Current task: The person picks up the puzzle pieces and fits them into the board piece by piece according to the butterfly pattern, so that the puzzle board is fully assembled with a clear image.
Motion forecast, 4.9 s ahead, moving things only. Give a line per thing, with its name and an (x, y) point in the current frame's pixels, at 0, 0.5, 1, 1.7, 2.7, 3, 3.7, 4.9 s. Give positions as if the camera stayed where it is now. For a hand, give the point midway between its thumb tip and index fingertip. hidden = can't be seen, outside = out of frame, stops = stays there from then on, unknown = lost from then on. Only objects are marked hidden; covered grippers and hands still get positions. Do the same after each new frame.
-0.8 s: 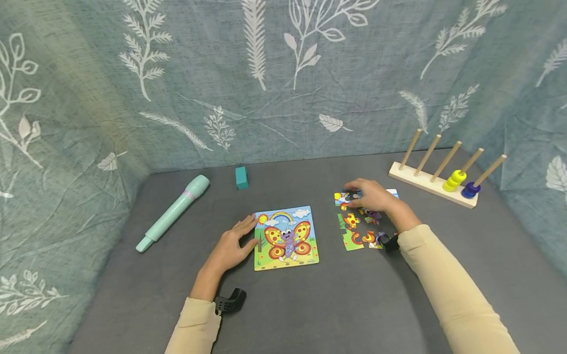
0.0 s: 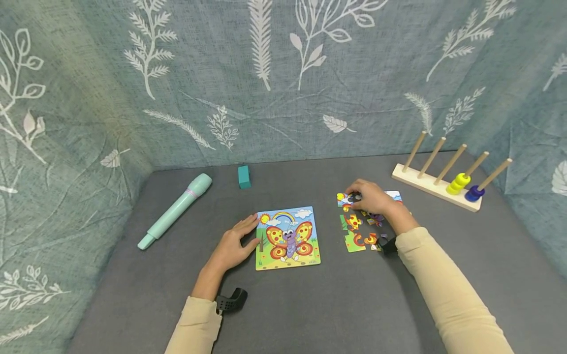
sun corner puzzle piece: (344, 200) (342, 200) (331, 203) (310, 211) (270, 218) (268, 220) stops
right hand: (334, 199) (332, 198) (322, 201) (301, 209) (266, 218) (262, 218) stops

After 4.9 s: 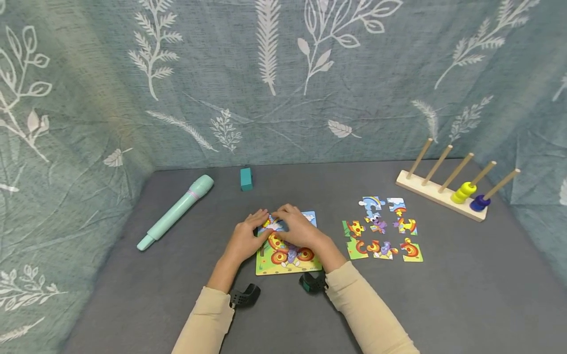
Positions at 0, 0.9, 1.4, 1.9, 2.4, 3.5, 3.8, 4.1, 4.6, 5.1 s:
rainbow puzzle piece: (372, 203) (372, 203) (372, 203) (371, 202) (371, 203) (345, 205) (327, 209) (311, 209) (286, 221) (284, 223)
right hand: (261, 222) (313, 206) (352, 196) (359, 198) (360, 202) (336, 205) (318, 209) (302, 209) (278, 219) (277, 222)

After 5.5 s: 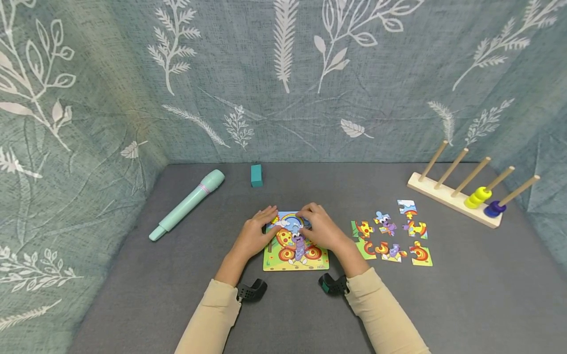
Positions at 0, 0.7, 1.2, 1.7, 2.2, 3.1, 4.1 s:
left hand: (269, 217) (270, 216) (285, 220) stops
right hand: (285, 221) (284, 220) (285, 219) (286, 220) (303, 211) (381, 198) (393, 204)

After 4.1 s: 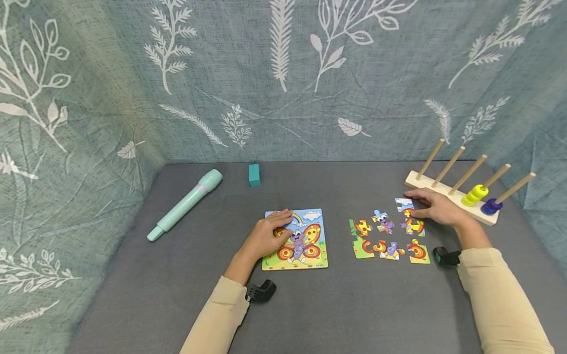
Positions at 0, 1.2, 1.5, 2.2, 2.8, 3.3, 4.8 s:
cloud corner puzzle piece: (405, 205) (402, 199) (392, 198) (355, 205) (317, 214) (311, 219) (313, 213)
right hand: (391, 203) (388, 198) (379, 197) (343, 206) (307, 213) (299, 218) (301, 216)

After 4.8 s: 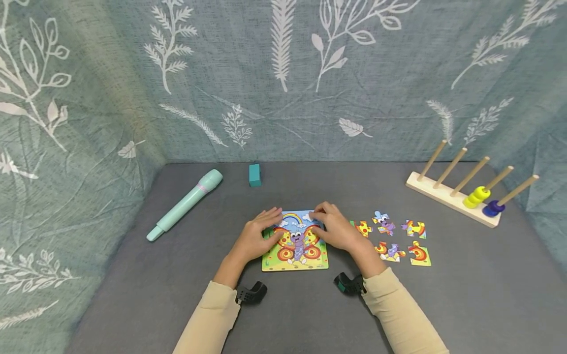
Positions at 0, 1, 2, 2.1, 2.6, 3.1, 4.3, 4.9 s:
tree and wing puzzle piece: (363, 228) (363, 228) (359, 234) (358, 234) (359, 234) (358, 232) (316, 241) (278, 245)
left hand: (273, 222) (259, 236) (259, 235) unknown
right hand: (299, 220) (300, 219) (347, 229) (347, 230) (347, 232) (346, 230) (306, 238) (272, 241)

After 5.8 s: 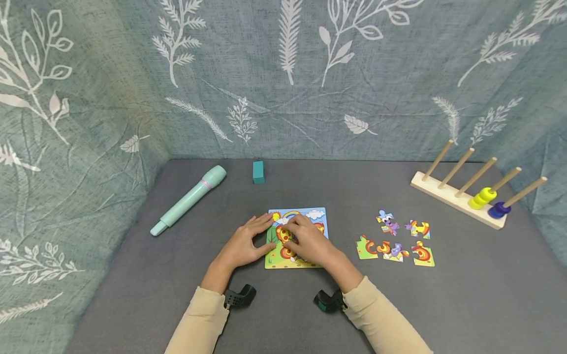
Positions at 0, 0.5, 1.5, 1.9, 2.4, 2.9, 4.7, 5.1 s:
right hand: (272, 234) (271, 234) (273, 233) (283, 227) (330, 215) (367, 213) (366, 219) (369, 219)

